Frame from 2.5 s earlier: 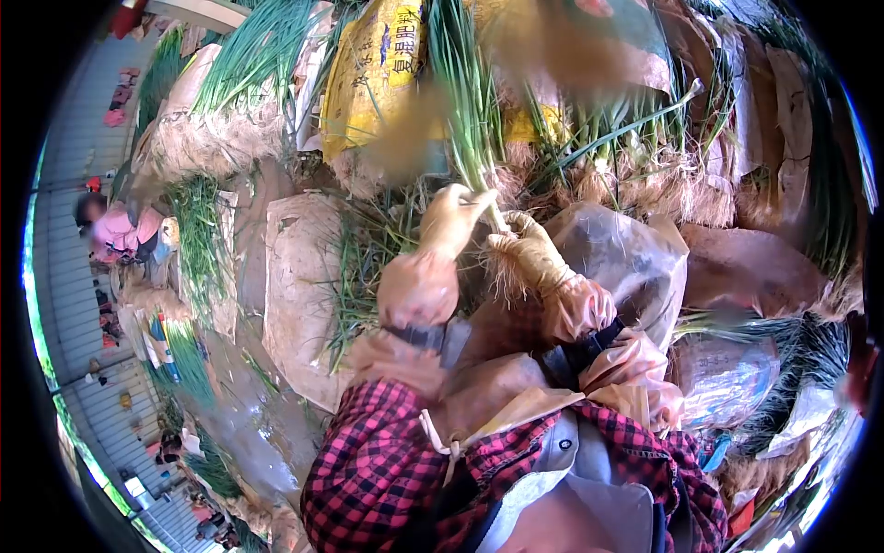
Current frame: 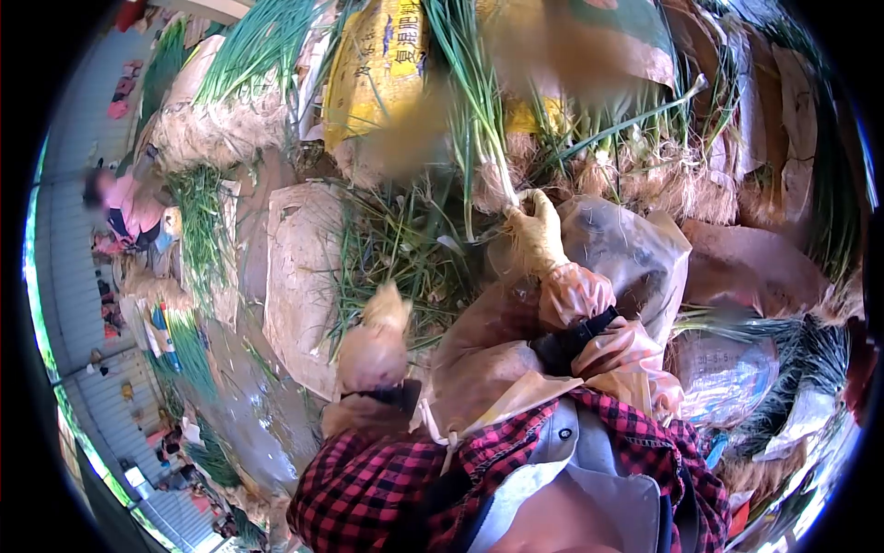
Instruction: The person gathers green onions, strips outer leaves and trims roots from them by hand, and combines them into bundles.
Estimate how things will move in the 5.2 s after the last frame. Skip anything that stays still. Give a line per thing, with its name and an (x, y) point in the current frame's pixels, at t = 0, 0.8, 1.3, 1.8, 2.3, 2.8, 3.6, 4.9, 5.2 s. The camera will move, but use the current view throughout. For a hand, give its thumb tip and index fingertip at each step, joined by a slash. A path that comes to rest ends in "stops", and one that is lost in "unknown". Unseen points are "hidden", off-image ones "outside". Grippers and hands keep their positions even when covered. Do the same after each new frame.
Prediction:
bunch of green onions: (482, 124) (485, 113) (502, 119) (495, 109) (493, 94) (495, 105) (491, 106) (494, 125) (499, 120)
left hand: (423, 289)/(409, 281) (479, 166)/(463, 166) (453, 176)/(462, 184) (498, 158)/(498, 163) (475, 143)/(478, 147) (412, 234)/(402, 223) (489, 166)/(504, 166) (492, 199)/(498, 202) (490, 187)/(495, 188)

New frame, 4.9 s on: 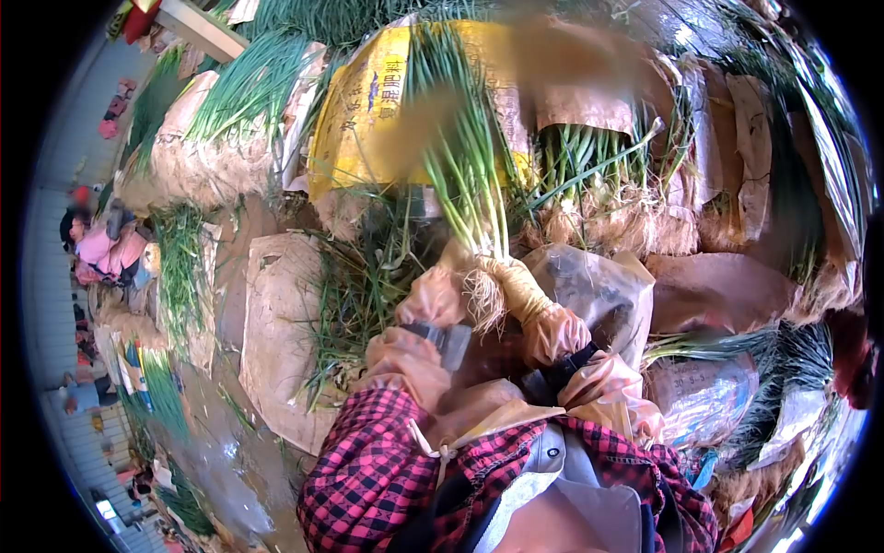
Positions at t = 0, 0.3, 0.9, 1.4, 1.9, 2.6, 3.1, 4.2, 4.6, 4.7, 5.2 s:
bunch of green onions: (470, 180) (474, 175) (471, 180) (500, 175) (553, 168) (484, 199) (514, 183) (508, 163) (515, 164) (517, 158) (518, 145)
left hand: (468, 249)/(473, 252) (466, 238)/(470, 239) (460, 228)/(455, 223) (395, 178)/(403, 175) (401, 229)/(407, 227) (448, 254)/(458, 267) (460, 236)/(446, 237) (483, 219)/(474, 228) (508, 228)/(503, 227) (516, 233)/(507, 232) (523, 208)/(508, 199)
right hand: (484, 254)/(477, 250) (487, 249)/(479, 249) (478, 262)/(475, 253) (534, 267)/(524, 271) (527, 260)/(519, 264) (494, 271)/(479, 276) (496, 245)/(489, 242) (492, 249)/(490, 248) (496, 254)/(496, 243) stops

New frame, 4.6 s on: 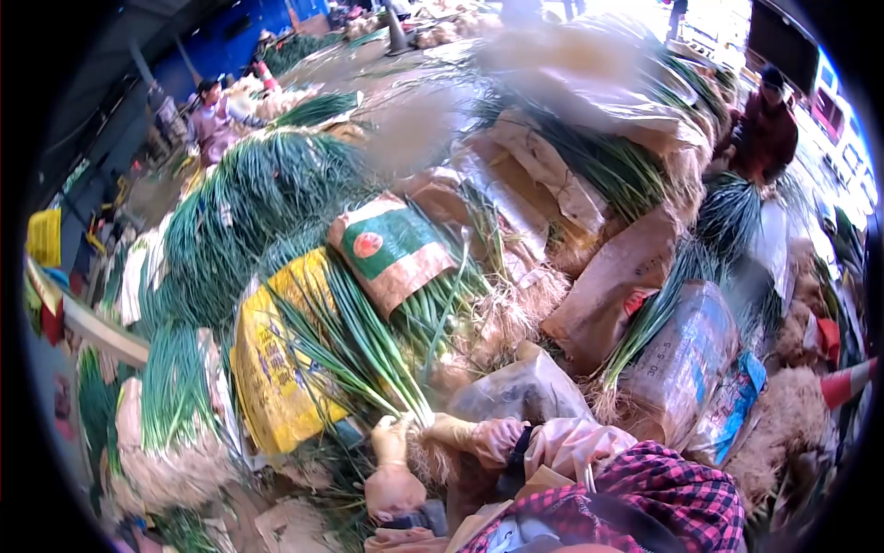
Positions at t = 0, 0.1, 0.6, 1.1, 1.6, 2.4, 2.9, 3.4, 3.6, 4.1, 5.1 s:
bunch of green onions: (380, 366) (378, 362) (372, 352) (382, 366) (381, 365) (391, 378) stops
left hand: (409, 411)/(407, 412) (415, 411)/(410, 414) (408, 391)/(397, 391) (370, 424)/(370, 422) (385, 412)/(392, 415) (332, 449)/(333, 445) (393, 421)/(392, 419) (385, 412)/(380, 414) (396, 417)/(392, 423) (409, 425)/(399, 417) (397, 416)/(394, 414)

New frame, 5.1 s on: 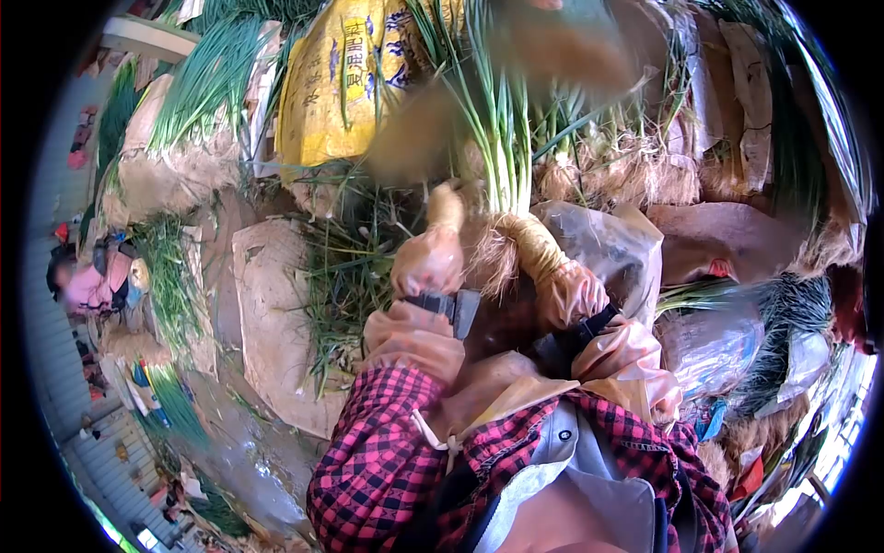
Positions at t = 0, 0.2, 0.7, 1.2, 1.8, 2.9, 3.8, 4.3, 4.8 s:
bunch of green onions: (503, 138) (492, 144) (489, 146) (481, 151) (499, 192) (721, 326) (726, 310) stops
tan sack with green print: (569, 44) (569, 44) (569, 44) (569, 44) (569, 44) (569, 44) (577, 14) (465, 9) (415, 21)
left hand: (469, 185)/(465, 180) (476, 182)/(473, 180) (453, 216)/(455, 215) (446, 191)/(446, 200) (477, 209)/(483, 213) (488, 84)/(490, 85) (587, 50)/(595, 40) (437, 79)/(436, 80) (513, 122)/(519, 129)
right hand: (493, 214)/(487, 210) (486, 221)/(478, 217) (490, 217)/(484, 216) (496, 218)/(480, 218) (522, 276)/(510, 273) (661, 312)/(659, 314) (691, 319)/(690, 330) (693, 226)/(692, 236) (673, 49)/(664, 44)

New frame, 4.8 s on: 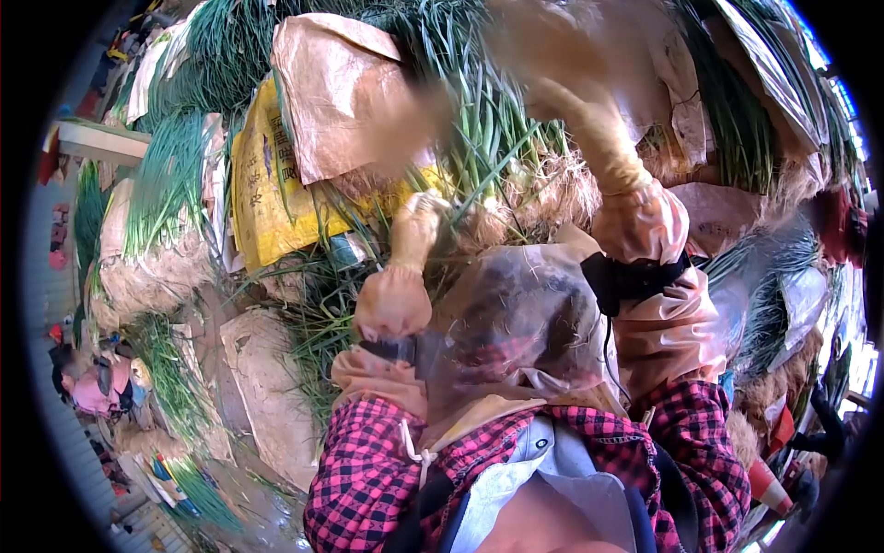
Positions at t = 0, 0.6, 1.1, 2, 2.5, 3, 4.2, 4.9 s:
bunch of thick green onions: hidden hidden (432, 227) (426, 208) (434, 201) (431, 203) (449, 203) (440, 208)
long loose green onion leaf: (495, 173) (444, 160) (433, 250) (456, 238) (444, 255) hidden hidden hidden
left hand: (427, 189)/(436, 192) (357, 209)/(342, 196) (379, 292)/(385, 290) (394, 328)/(392, 325) (460, 281)/(455, 286) (418, 254)/(422, 248) (476, 273)/(463, 280) (463, 273)/(447, 278)
right hand: (536, 80)/(532, 74) (486, 279)/(486, 257) (436, 287)/(435, 282) (447, 287)/(443, 268) (460, 281)/(457, 250) (451, 283)/(447, 254) (474, 260)/(463, 261) (466, 257)/(452, 275)

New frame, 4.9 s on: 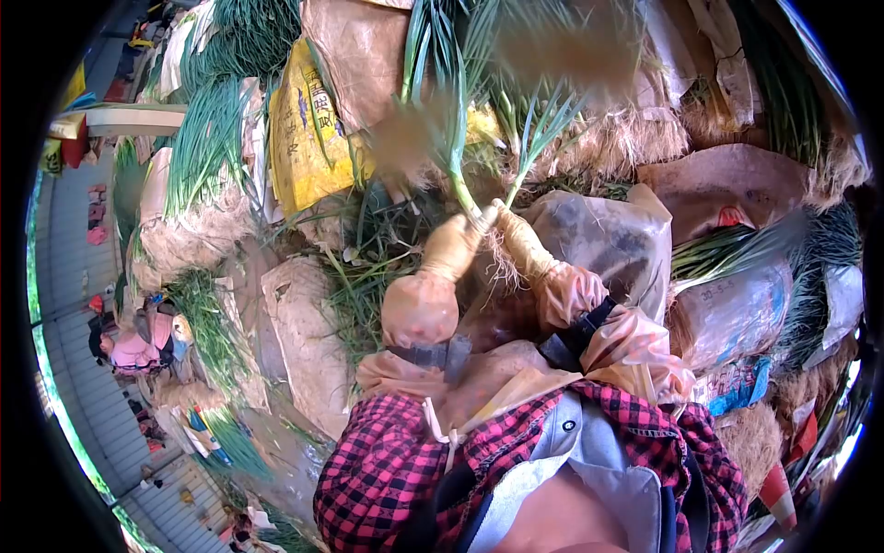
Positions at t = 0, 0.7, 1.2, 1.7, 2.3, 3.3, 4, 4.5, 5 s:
bunch of thick green onions: (470, 145) (474, 124) (482, 124) (480, 128) (520, 120) (509, 135) (508, 145) stops
left hand: (491, 209)/(478, 217) (478, 181)/(482, 189) (435, 79)/(430, 83) (386, 86)/(392, 85) (458, 160)/(455, 164) (441, 158)/(475, 151) (446, 185)/(413, 153) (451, 108)/(436, 109) (428, 146)/(433, 153)
right hand: (498, 196)/(483, 215) (491, 202)/(480, 205) (479, 219)/(474, 225) (493, 203)/(484, 200) (505, 207)/(503, 205) (511, 212)/(501, 206) (509, 212)/(495, 214) (497, 225)/(488, 227) (509, 224)/(503, 227)

